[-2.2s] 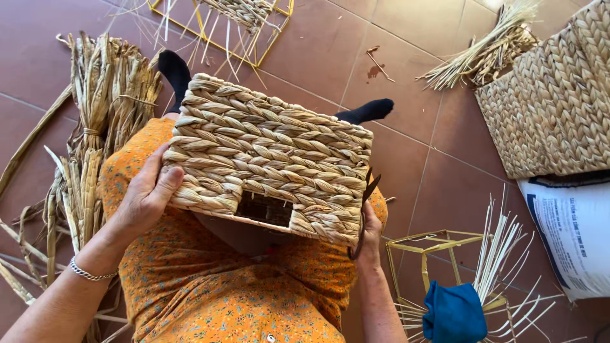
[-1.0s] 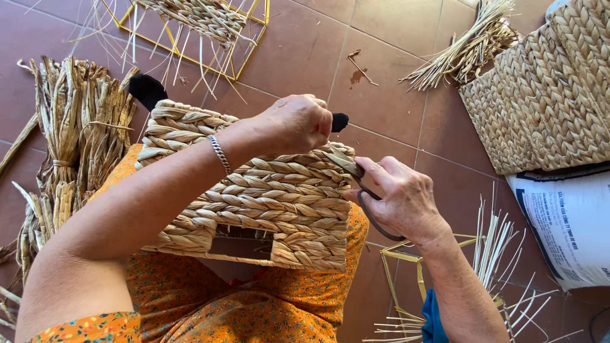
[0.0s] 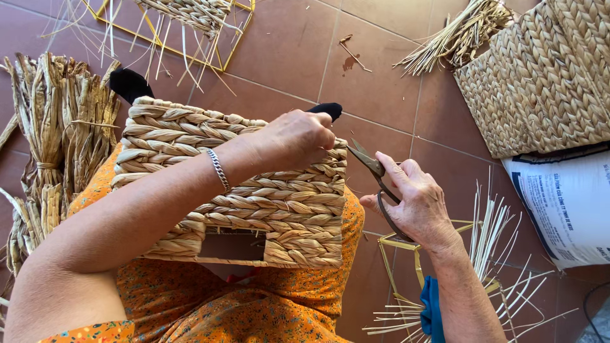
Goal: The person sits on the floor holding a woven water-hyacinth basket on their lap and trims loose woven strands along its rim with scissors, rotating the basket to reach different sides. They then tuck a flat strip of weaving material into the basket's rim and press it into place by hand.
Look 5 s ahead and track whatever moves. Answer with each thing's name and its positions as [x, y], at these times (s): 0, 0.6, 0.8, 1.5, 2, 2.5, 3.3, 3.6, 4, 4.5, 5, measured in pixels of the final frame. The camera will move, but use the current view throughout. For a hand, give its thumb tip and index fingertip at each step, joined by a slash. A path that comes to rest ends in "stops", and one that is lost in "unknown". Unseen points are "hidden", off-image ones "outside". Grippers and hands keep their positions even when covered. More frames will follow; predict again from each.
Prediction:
woven water-hyacinth basket: [234, 187] [238, 187] [237, 188] [231, 185] [233, 187] [247, 190] [231, 179] [231, 178] [225, 185] [225, 185] [229, 177]
dark metal scissors: [380, 179] [346, 184] [345, 183] [384, 210] [364, 205] [385, 206] [366, 207] [365, 205] [374, 206] [350, 214] [347, 216]
left hand: [323, 153]/[320, 152] [317, 144]/[315, 143] [322, 140]/[319, 138] [318, 184]/[326, 179] [326, 182]/[330, 179] [323, 135]/[319, 130] [313, 174]/[316, 173] [310, 181]/[311, 181] [244, 82]/[243, 80] [257, 203]/[261, 196] [291, 195]/[289, 189]
right hand: [360, 204]/[380, 155] [331, 199]/[345, 153] [333, 196]/[345, 155] [366, 233]/[386, 188] [344, 222]/[364, 181] [364, 226]/[388, 181] [358, 232]/[366, 189] [361, 229]/[365, 188] [372, 228]/[373, 188] [348, 240]/[347, 194] [345, 243]/[345, 198]

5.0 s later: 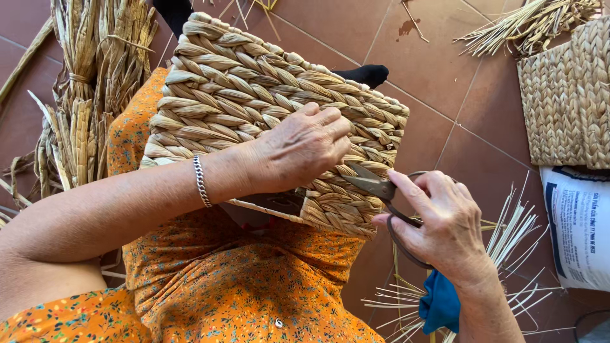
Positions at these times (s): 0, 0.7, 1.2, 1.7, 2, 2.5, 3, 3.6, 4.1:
woven water-hyacinth basket: [278, 126] [277, 124] [281, 125] [278, 123] [281, 120] [276, 119] [280, 121] [278, 122] [283, 137]
dark metal scissors: [389, 193] [376, 186] [378, 182] [375, 187] [375, 190] [442, 196] [428, 194] [416, 176] [329, 85]
left hand: [333, 159]/[333, 152] [333, 160]/[335, 149] [343, 158]/[338, 144] [345, 161]/[340, 147] [350, 157]/[344, 144] [152, 32]/outside [176, 142]/[168, 96] [199, 95]/[191, 58] [271, 34]/[272, 33]
right hand: [380, 219]/[392, 174] [366, 209]/[376, 164] [361, 212]/[377, 159] [355, 218]/[377, 162] [356, 209]/[376, 162] [473, 212]/[426, 171] [432, 207]/[424, 168] [388, 168]/[418, 136] [311, 100]/[326, 47]

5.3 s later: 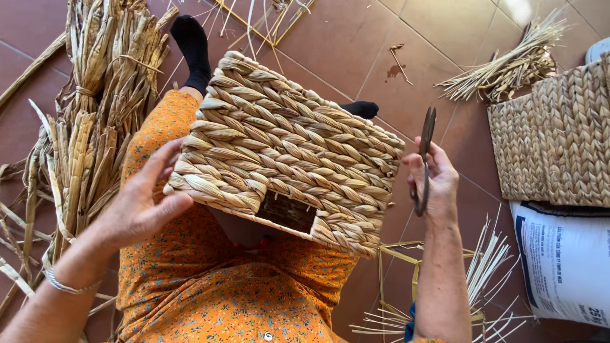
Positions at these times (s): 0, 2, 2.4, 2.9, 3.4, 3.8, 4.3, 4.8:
woven water-hyacinth basket: [288, 154] [303, 157] [289, 190] [300, 192] [292, 198] [282, 193] [275, 184] [271, 185]
dark metal scissors: [423, 160] [384, 228] [328, 194] [310, 224] [293, 234] [324, 210] [427, 197] [410, 188]
left hand: [190, 193]/[179, 136] [318, 120]/[330, 108] [279, 223]/[271, 223] [277, 227]/[280, 229] [274, 225]/[274, 228] [274, 219]/[270, 220] [368, 195]/[367, 197] [366, 199]/[363, 200]
right hand: [412, 156]/[419, 140] [394, 216]/[385, 215] [320, 205]/[324, 186] [301, 230]/[305, 220] [287, 239]/[298, 229] [315, 217]/[323, 205] [417, 209]/[428, 186] [410, 206]/[409, 181]

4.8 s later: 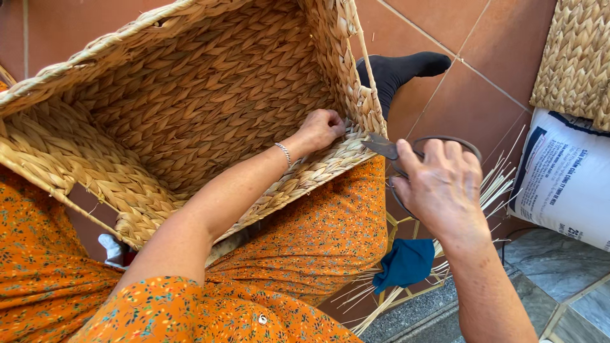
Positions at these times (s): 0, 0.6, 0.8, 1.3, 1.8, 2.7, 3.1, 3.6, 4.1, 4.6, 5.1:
woven water-hyacinth basket: [210, 114] [210, 120] [208, 117] [208, 113] [210, 115] [206, 113] [206, 110] [202, 110] stops
dark metal scissors: [400, 155] [361, 149] [360, 148] [358, 149] [364, 153] [411, 152] [395, 136] [407, 159] [379, 188] [382, 174] [384, 173]
left hand: [342, 129]/[340, 128] [344, 133]/[342, 132] [346, 132]/[344, 132] [342, 132]/[339, 133] [331, 112]/[335, 108] [359, 103]/[358, 106] [360, 100]/[356, 100] [353, 132]/[350, 130] [354, 141]/[349, 142] [358, 144]/[348, 148] [351, 140]/[347, 141]
right hand: [395, 184]/[400, 143] [357, 170]/[375, 153] [356, 169]/[375, 159] [356, 167]/[371, 148] [357, 173]/[371, 151] [409, 151]/[397, 146] [404, 134]/[384, 136] [406, 167]/[399, 149] [389, 180]/[369, 186] [385, 156]/[372, 180] [384, 162]/[375, 177]

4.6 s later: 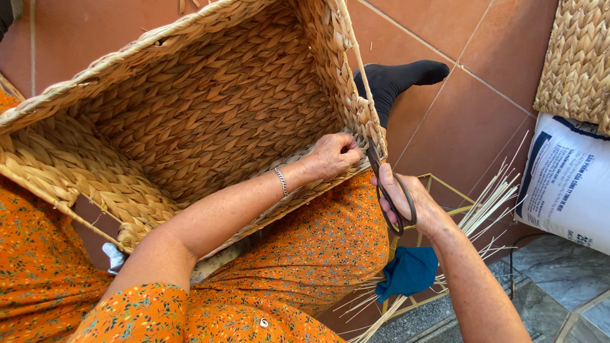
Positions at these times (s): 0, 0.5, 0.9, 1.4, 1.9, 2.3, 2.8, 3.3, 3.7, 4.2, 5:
woven water-hyacinth basket: [200, 122] [202, 119] [211, 128] [222, 126] [229, 124] [225, 125] [233, 119] [239, 112] [230, 124] [238, 112] [235, 114]
dark metal scissors: [383, 183] [386, 181] [385, 182] [365, 207] [349, 201] [327, 185] [321, 184] [344, 186] [367, 210] [339, 217] [239, 177]
left hand: [359, 153]/[349, 157] [352, 149]/[348, 149] [331, 141]/[327, 141] [218, 140]/[215, 123] [286, 173]/[284, 172] [290, 165]/[286, 167] [283, 160]/[282, 156] [219, 155]/[212, 160] [69, 113]/[65, 109] [109, 56]/[96, 47] [87, 82]/[91, 41]
right hand: [386, 165]/[373, 188] [385, 171]/[376, 186] [385, 173]/[374, 179] [371, 211]/[353, 197] [340, 225]/[351, 187] [322, 211]/[333, 170] [318, 201]/[336, 181] [337, 203]/[349, 174] [359, 221]/[369, 196] [330, 229]/[340, 202] [238, 198]/[238, 164]

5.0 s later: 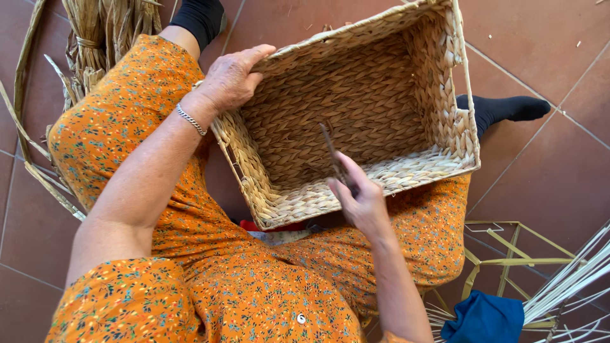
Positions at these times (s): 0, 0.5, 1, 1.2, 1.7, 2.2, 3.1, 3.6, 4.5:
woven water-hyacinth basket: [348, 116] [347, 116] [346, 117] [346, 116] [346, 115] [342, 116] [333, 153] [340, 165] [376, 128]
dark metal scissors: [339, 167] [293, 113] [288, 112] [287, 109] [289, 101] [375, 157] [453, 297] [456, 312] [464, 258]
left hand: [259, 75]/[273, 49] [276, 75]/[285, 49] [273, 68]/[286, 52] [273, 67]/[285, 48] [269, 66]/[282, 48] [258, 89]/[263, 71] [279, 205]/[276, 190] [469, 87]/[455, 77] [239, 165]/[185, 68]
right hand: [334, 184]/[341, 155] [285, 119]/[294, 100] [282, 119]/[291, 96] [281, 118]/[293, 91] [281, 97]/[287, 79] [373, 172]/[373, 141] [463, 306]/[455, 275] [464, 315]/[468, 291] [433, 243]/[461, 224]

